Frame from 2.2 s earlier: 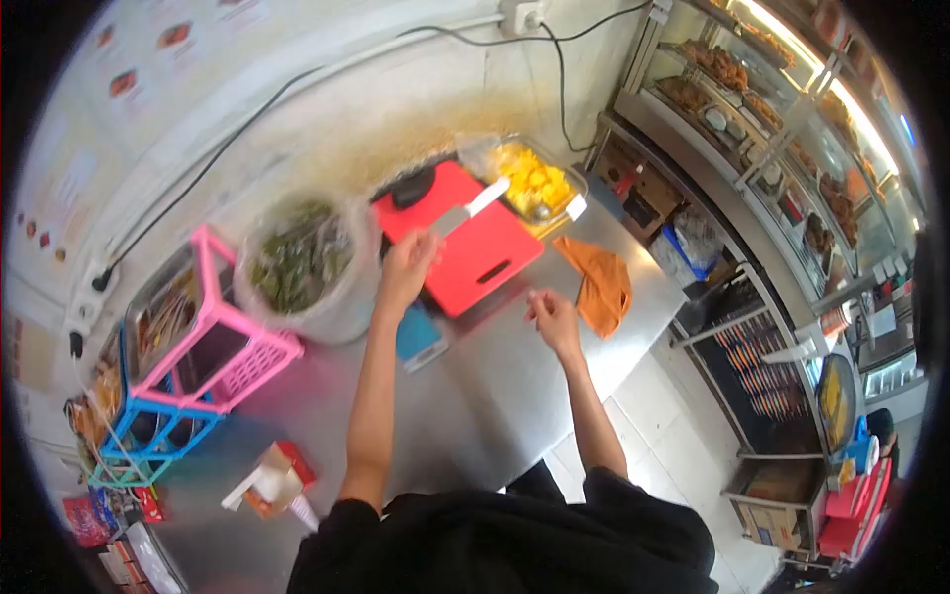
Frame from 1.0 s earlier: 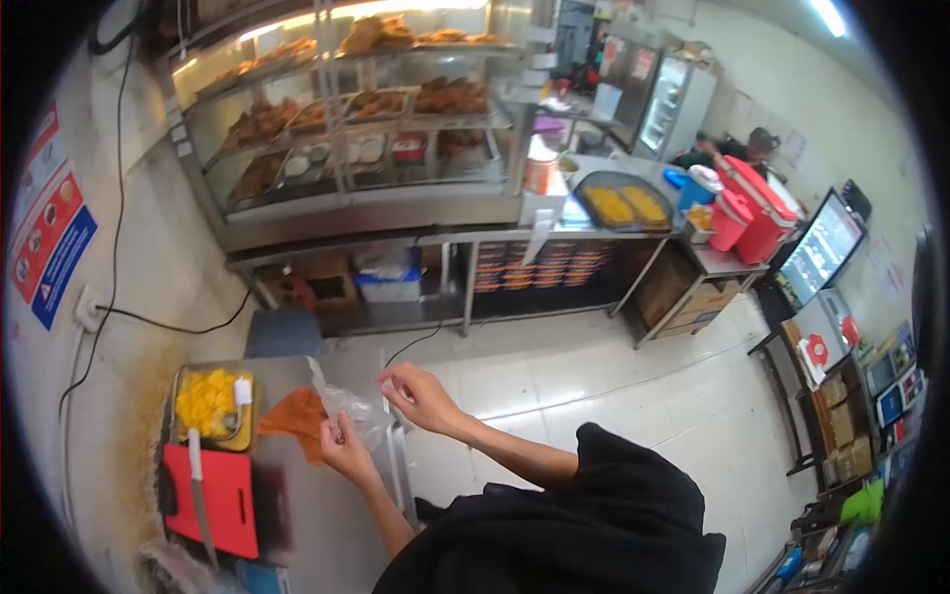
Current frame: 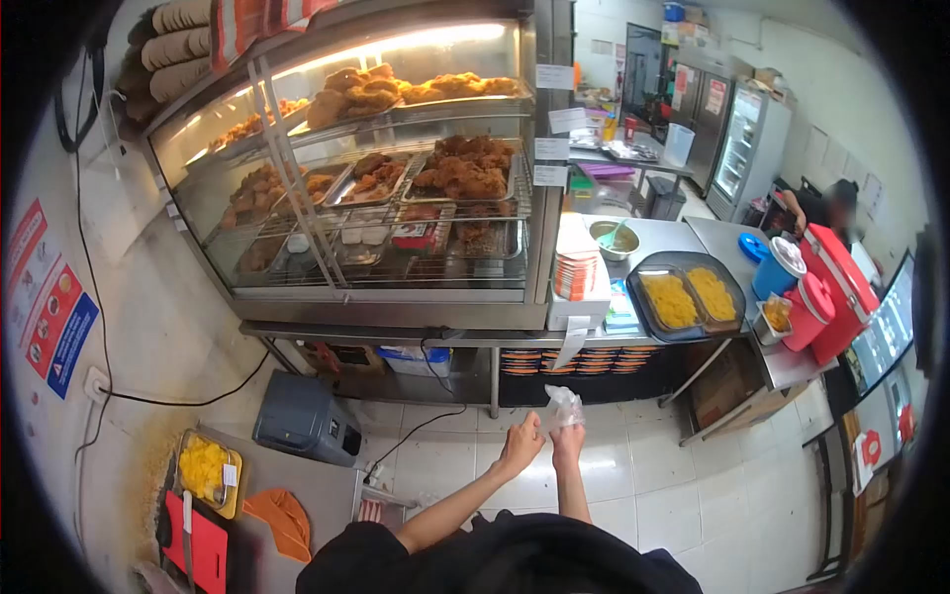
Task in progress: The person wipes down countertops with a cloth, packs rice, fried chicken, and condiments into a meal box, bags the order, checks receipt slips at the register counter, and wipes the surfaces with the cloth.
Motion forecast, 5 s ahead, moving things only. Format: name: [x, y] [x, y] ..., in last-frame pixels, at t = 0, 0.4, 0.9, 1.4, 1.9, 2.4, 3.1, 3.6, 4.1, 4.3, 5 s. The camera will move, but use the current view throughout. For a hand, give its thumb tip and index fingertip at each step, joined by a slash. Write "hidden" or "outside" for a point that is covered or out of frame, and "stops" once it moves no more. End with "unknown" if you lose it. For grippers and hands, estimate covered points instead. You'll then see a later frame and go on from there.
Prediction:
sliding glass display door: [408, 163] [408, 163] [408, 163] [408, 163] [408, 163] [408, 163] [393, 165] [342, 156] [381, 167] [414, 186] hidden
piece of fried chicken: hidden hidden hidden hidden hidden hidden hidden hidden [511, 326] [535, 371] [399, 500]
left hand: [540, 432]/[537, 428] [538, 440]/[533, 445] [526, 429]/[525, 437] [543, 416]/[536, 427] [550, 414]/[541, 423] [544, 236]/[541, 237] [469, 166]/[458, 161] [398, 168]/[391, 166] [435, 162]/[431, 160] [472, 164]/[469, 159] [323, 553]/[336, 554]
right hand: [562, 412]/[558, 407] [566, 408]/[561, 409] [538, 398]/[541, 404] [559, 388]/[549, 395] [577, 389]/[568, 398] [613, 383]/[619, 390] [518, 287]/[522, 285] [462, 215]/[468, 213] [515, 315]/[521, 316] [541, 362]/[548, 363] [393, 503]/[390, 497]

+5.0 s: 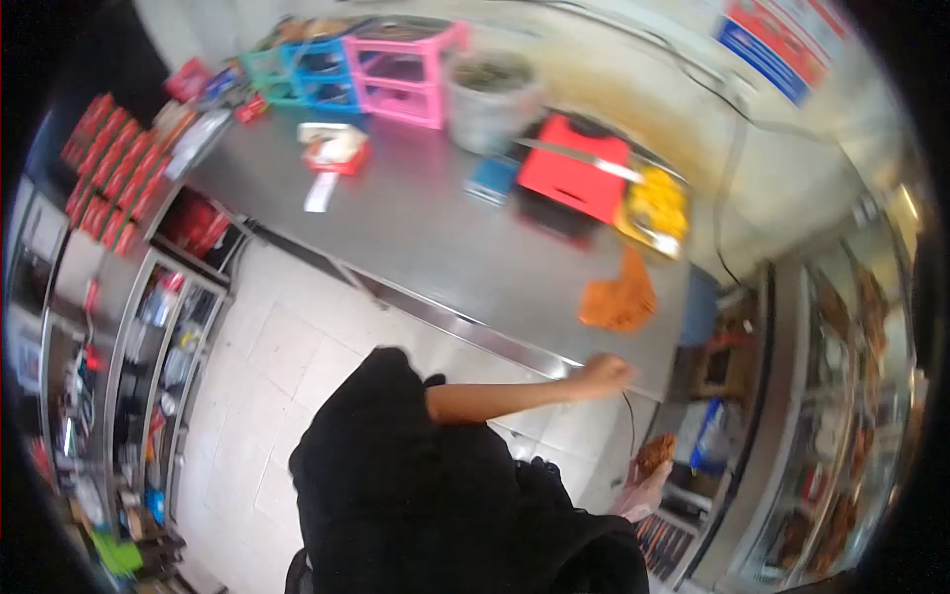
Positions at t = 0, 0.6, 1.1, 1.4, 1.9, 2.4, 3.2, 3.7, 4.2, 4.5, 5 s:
piece of fried chicken: [653, 453] [312, 135] [338, 141] [351, 144] [351, 144] [353, 146] [356, 148] [311, 132] [271, 114] stops
red and white meal box: [335, 148] [335, 148] [335, 148] [335, 148] [335, 148] [335, 148] [343, 153] [306, 134] [270, 118] stops
paper receipt: [321, 192] [321, 192] [321, 192] [321, 192] [321, 192] [321, 192] [322, 181] [278, 154] [247, 142] stops
black pen: hidden hidden hidden hidden hidden hidden hidden hidden [252, 84] [252, 84] [238, 104]
left hand: [635, 375]/[624, 382] [288, 275]/[293, 278] [279, 224]/[294, 228] [369, 149]/[383, 149] [488, 114]/[510, 123] [568, 143]/[591, 151] [331, 190]/[331, 182] [273, 169]/[277, 157] [239, 138]/[242, 132] [225, 91]/[223, 95] [250, 78]/[249, 78]
right hand: [669, 464]/[665, 452] [304, 136]/[317, 126] [316, 145]/[324, 139] [390, 125]/[413, 124] [597, 166]/[601, 149] [625, 181]/[631, 175] [365, 158]/[372, 163] [312, 140]/[318, 145] [272, 122]/[278, 125] [255, 106]/[254, 115] [229, 116]/[230, 119]

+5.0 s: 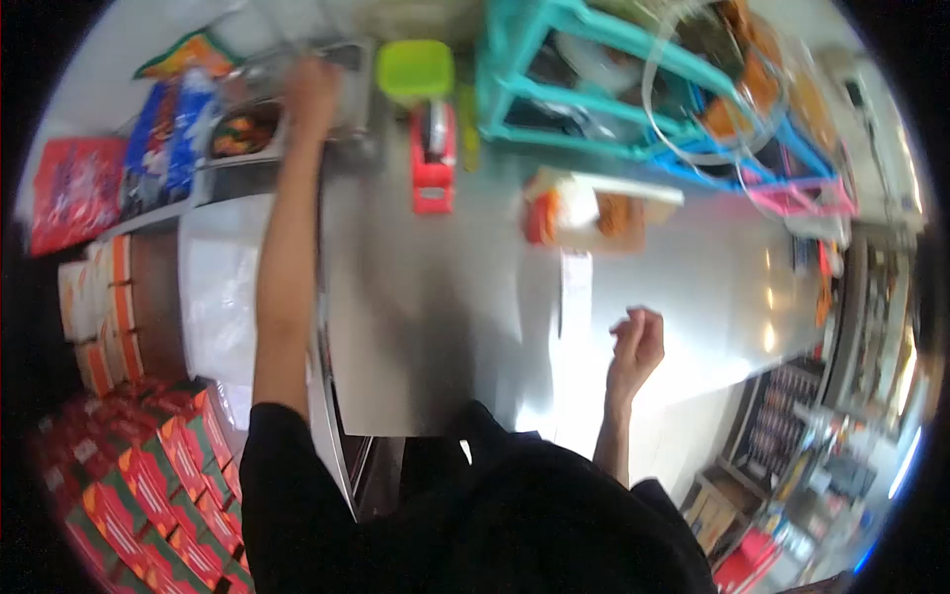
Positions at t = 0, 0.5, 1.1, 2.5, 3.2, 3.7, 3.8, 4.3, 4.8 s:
red and white meal box: [591, 212] [591, 212] [591, 212] [583, 208] [578, 209] [574, 209] [572, 208] [573, 214] [585, 216]
black pen: [451, 205] [561, 344] [611, 343] [627, 240] stops
left hand: [336, 67]/[318, 69] [569, 342]/[572, 345] [576, 320]/[580, 296] [532, 183]/[516, 176] [564, 247]/[576, 209] [593, 257]/[587, 245] [592, 247]/[586, 237] [531, 237]/[497, 206] [248, 378]/[241, 376]
right hand: [637, 314]/[627, 314] [586, 368]/[599, 334] [597, 332]/[598, 321] [673, 213]/[677, 201] [636, 257]/[632, 233] [622, 267]/[627, 237] [622, 268]/[627, 236] [581, 234]/[577, 213] [262, 315]/[258, 310]

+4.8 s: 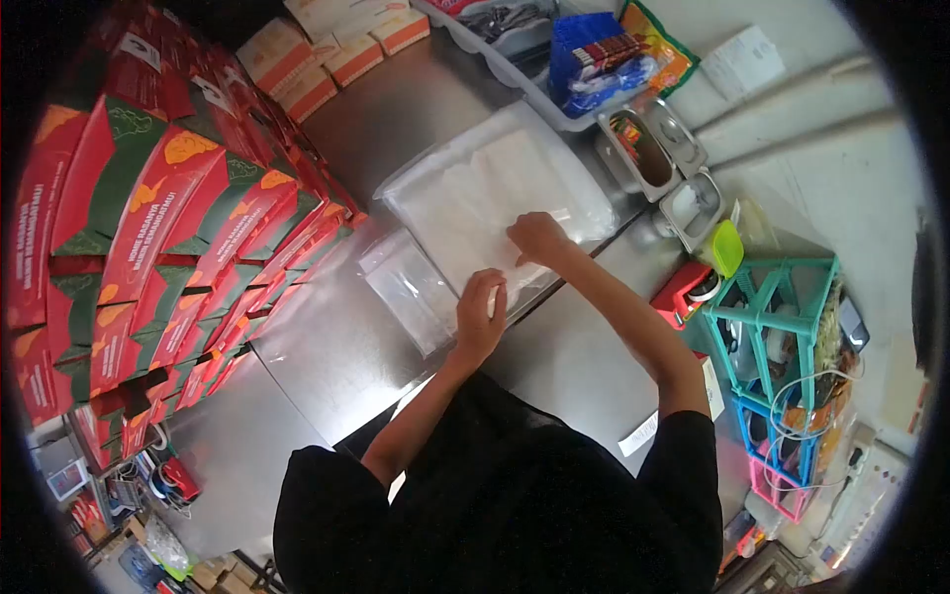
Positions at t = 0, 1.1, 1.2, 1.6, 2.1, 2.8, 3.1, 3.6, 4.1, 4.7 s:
red and white meal box: [711, 389] [711, 389] [711, 389] [711, 389] [711, 389] [711, 389] [696, 396] [602, 405] [589, 403] [598, 366]
clear plastic bag: [497, 200] [736, 281] [751, 338] [700, 415] [636, 447] [630, 458] [576, 403] [506, 418] [591, 413] [629, 396]
left hand: [502, 287]/[501, 280] [700, 388]/[708, 312] [725, 433]/[740, 376] [695, 484]/[705, 464] [647, 466]/[644, 464] [629, 477]/[641, 472] [622, 423]/[608, 422] [525, 391]/[526, 404] [612, 542]/[596, 538] [520, 65]/[515, 70]
right hand: [521, 249]/[519, 241] [855, 377]/[849, 385] [848, 419]/[842, 431] [793, 466]/[789, 467] [707, 483]/[712, 473] [719, 489]/[706, 470] [683, 419]/[720, 380] [580, 460]/[630, 410] [578, 424]/[572, 399] [771, 478]/[761, 452]

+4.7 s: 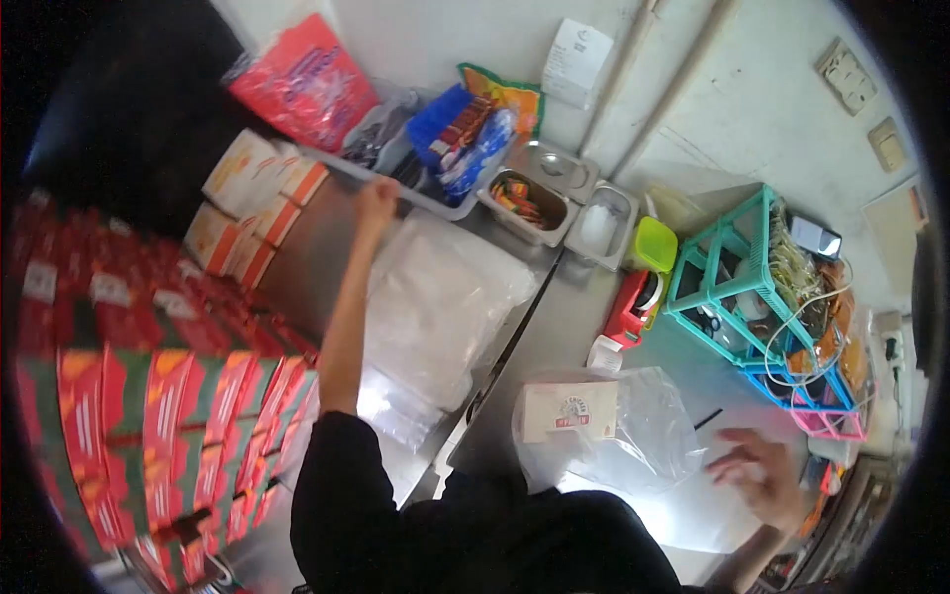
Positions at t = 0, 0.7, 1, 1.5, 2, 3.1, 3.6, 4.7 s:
red and white meal box: [568, 411] [568, 411] [568, 411] [568, 411] [568, 411] [601, 485] [562, 463] [584, 443]
clear plastic bag: [609, 428] [609, 428] [609, 428] [600, 426] [621, 449] [590, 469] [563, 471] [585, 458]
dark plastic spoon: hidden hidden [396, 21] [650, 437] [613, 449] hidden hidden [604, 453]
left hand: [393, 183]/[392, 188] [354, 113]/[351, 115] [380, 61]/[375, 61] [551, 415]/[540, 407] [512, 476]/[494, 422] [607, 468]/[597, 454] [571, 476]/[577, 456] [593, 456]/[596, 454]
right hand: [733, 472]/[724, 445] [808, 378]/[804, 362] [772, 317]/[785, 283] [627, 448]/[621, 431] [724, 435]/[739, 392] [621, 499]/[644, 468] [617, 462]/[606, 467] [628, 303]/[626, 305]

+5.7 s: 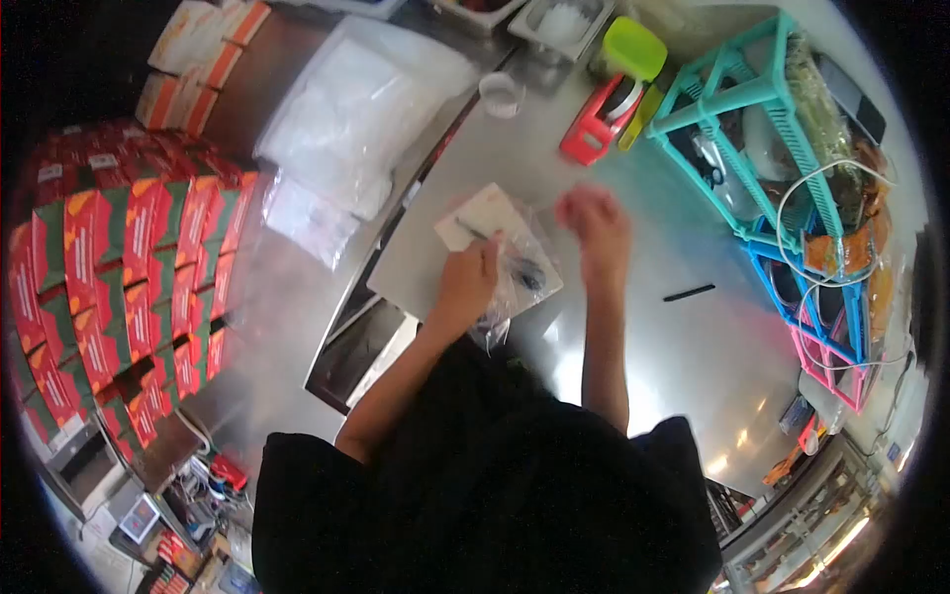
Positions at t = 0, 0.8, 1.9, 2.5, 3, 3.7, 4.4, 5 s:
red and white meal box: [499, 252] [495, 253] [484, 249] [475, 240] [477, 243] [476, 243] [471, 256] [408, 348]
black pen: [689, 293] [689, 293] [689, 293] [689, 293] [689, 293] [689, 293] [686, 263] hidden
clear plastic bag: [505, 270] [499, 281] [492, 279] [484, 268] [477, 269] [483, 263] [473, 267] [406, 351]
dark plastic spoon: [502, 255] [489, 250] [489, 256] hidden hidden hidden [500, 265] [389, 417]
left hand: [501, 248]/[486, 254] [484, 259]/[482, 269] [471, 259]/[471, 258] [471, 245]/[465, 239] [463, 237]/[459, 232] [479, 244]/[483, 233] [465, 278]/[436, 238] [385, 385]/[364, 360]
right hand: [579, 196]/[573, 193] [516, 276]/[518, 275] [500, 288]/[500, 275] [495, 251]/[499, 246] [476, 246]/[478, 235] [498, 234]/[494, 228] [679, 267]/[689, 266] [485, 100]/[490, 72]

